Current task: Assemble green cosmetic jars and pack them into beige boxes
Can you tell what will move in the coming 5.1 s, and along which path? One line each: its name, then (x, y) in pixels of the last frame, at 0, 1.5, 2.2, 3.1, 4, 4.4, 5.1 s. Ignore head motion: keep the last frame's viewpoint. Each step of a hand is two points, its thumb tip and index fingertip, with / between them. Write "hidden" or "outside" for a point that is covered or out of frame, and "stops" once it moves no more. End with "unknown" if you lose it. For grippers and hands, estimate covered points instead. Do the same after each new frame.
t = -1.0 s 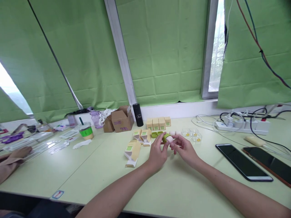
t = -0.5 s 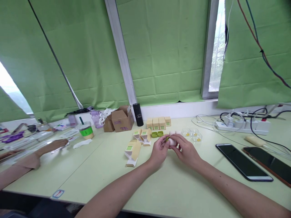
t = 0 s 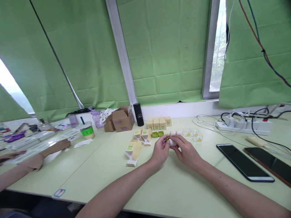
pale pink inner jar cup: (172, 142) (171, 141) (171, 141) (171, 141) (171, 141) (171, 140) (173, 135)
left hand: (172, 140)/(171, 136) (175, 142)/(172, 135) (175, 141)/(172, 135) (175, 141)/(172, 135) (173, 142)/(170, 134) (170, 140)/(168, 134) (165, 144)/(168, 133)
right hand: (173, 145)/(168, 138) (175, 145)/(169, 136) (174, 144)/(169, 139) (174, 144)/(169, 140) (175, 145)/(170, 137) (175, 144)/(172, 137) (175, 138)/(174, 135)

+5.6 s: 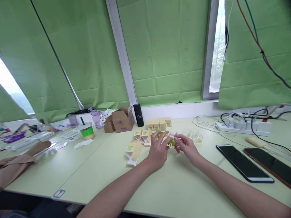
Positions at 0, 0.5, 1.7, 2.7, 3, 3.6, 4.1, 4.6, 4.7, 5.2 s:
green jar lid with gold loop: (171, 142) (171, 142) (163, 135) (161, 133) (161, 133) (164, 136) (166, 137) (168, 138) (168, 138) (169, 140)
pale pink inner jar cup: (173, 137) hidden (167, 137) (165, 134) (164, 134) (167, 137) (170, 140) (171, 141) (171, 141) hidden
clear jar base with yellow center: (197, 139) (197, 139) (176, 146) (178, 136) (178, 136) (174, 142) (173, 142) stops
left hand: (166, 146)/(174, 138) (169, 145)/(172, 138) (164, 135)/(162, 135) (161, 132)/(162, 135) (161, 132)/(163, 135) (164, 135)/(165, 137) (166, 136)/(166, 136) (167, 138)/(167, 137) (168, 138)/(167, 137) (169, 140)/(167, 137)
right hand: (174, 137)/(173, 139) (176, 136)/(174, 142) (180, 149)/(177, 148) (182, 135)/(174, 134) (181, 136)/(175, 133) (175, 144)/(174, 136) (175, 142)/(173, 138) (174, 143)/(172, 138) (174, 143)/(172, 139) (173, 146)/(171, 139)

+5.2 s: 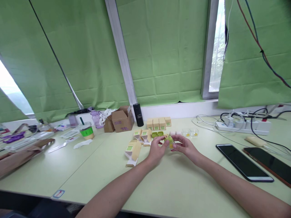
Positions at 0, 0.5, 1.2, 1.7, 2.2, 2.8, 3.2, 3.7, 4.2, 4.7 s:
green jar lid with gold loop: (169, 140) (170, 141) (170, 139) (171, 138) (175, 137) (172, 138) (171, 140) (168, 140) (170, 146) (171, 145)
clear jar base with yellow center: (171, 144) (170, 145) (171, 143) (171, 142) (176, 140) (175, 139) (173, 140) (170, 141) (170, 150) (171, 150)
left hand: (169, 140)/(167, 137) (169, 139)/(167, 136) (170, 143)/(167, 135) (171, 143)/(168, 135) (169, 143)/(168, 135) (170, 142)/(167, 134) (173, 146)/(168, 134) (169, 145)/(168, 136) (170, 151)/(170, 142) (163, 142)/(163, 135)
right hand: (172, 145)/(171, 139) (172, 146)/(171, 137) (173, 142)/(173, 135) (173, 141)/(173, 136) (179, 137)/(176, 133) (178, 138)/(177, 132) (173, 145)/(176, 132) (176, 144)/(177, 133) (179, 142)/(180, 133) (180, 142)/(180, 134)

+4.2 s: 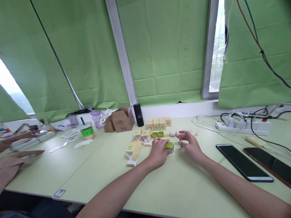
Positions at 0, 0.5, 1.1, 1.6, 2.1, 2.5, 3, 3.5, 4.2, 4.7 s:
beige box with green label: (133, 151) (133, 151) (137, 150) (145, 141) (172, 131) (178, 129) (174, 138) (168, 139) (161, 129) (166, 136)
left hand: (170, 150)/(170, 142) (164, 142)/(163, 135) (138, 149)/(136, 141) (140, 144)/(140, 133) (172, 138)/(175, 130) (168, 138)/(168, 126) (165, 141)/(167, 129) (164, 142)/(165, 136) (164, 137)/(160, 128) (164, 135)/(157, 126)
right hand: (179, 142)/(180, 133) (180, 142)/(180, 134) (180, 142)/(180, 134) (179, 140)/(179, 134) (175, 136)/(172, 133) (177, 135)/(179, 130) (179, 143)/(177, 131) (179, 144)/(177, 133) (179, 142)/(178, 131) (178, 144)/(175, 132)

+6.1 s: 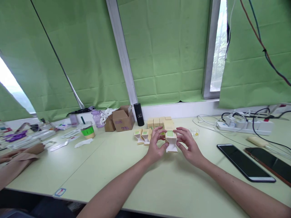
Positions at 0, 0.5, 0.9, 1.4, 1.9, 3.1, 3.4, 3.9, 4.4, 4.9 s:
left hand: (170, 143)/(167, 132) (169, 141)/(166, 132) (169, 141)/(166, 133) (169, 141)/(167, 134) (170, 141)/(167, 135) (175, 150)/(169, 130) (172, 146)/(168, 131) (170, 142)/(166, 132) stops

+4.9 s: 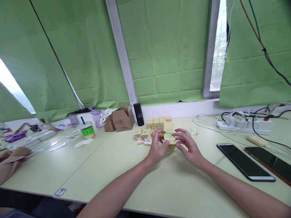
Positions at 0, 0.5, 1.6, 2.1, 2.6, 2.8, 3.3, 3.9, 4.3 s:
green jar lid with gold loop: (171, 146) (171, 146) (171, 146) (171, 146) (171, 146) (171, 146) (171, 146) (175, 143) (178, 141)
clear jar base with yellow center: (171, 150) (171, 150) (171, 150) (171, 150) (171, 150) (171, 150) (171, 150) (175, 147) (177, 145)
beige box with green label: (169, 134) (169, 135) (169, 134) (169, 133) (169, 129) (167, 129) (162, 130) (163, 137) (167, 144)
left hand: (169, 140)/(166, 133) (169, 140)/(166, 134) (170, 141)/(166, 134) (169, 141)/(166, 133) (169, 140)/(165, 131) (167, 138)/(163, 130) (165, 134)/(161, 130) (163, 142)/(161, 134) (166, 147)/(164, 136)
right hand: (177, 143)/(173, 136) (175, 144)/(173, 136) (175, 141)/(173, 137) (175, 142)/(172, 135) (174, 144)/(171, 135) (173, 146)/(171, 134) (174, 148)/(168, 139) (179, 145)/(175, 139) (183, 144)/(178, 138)

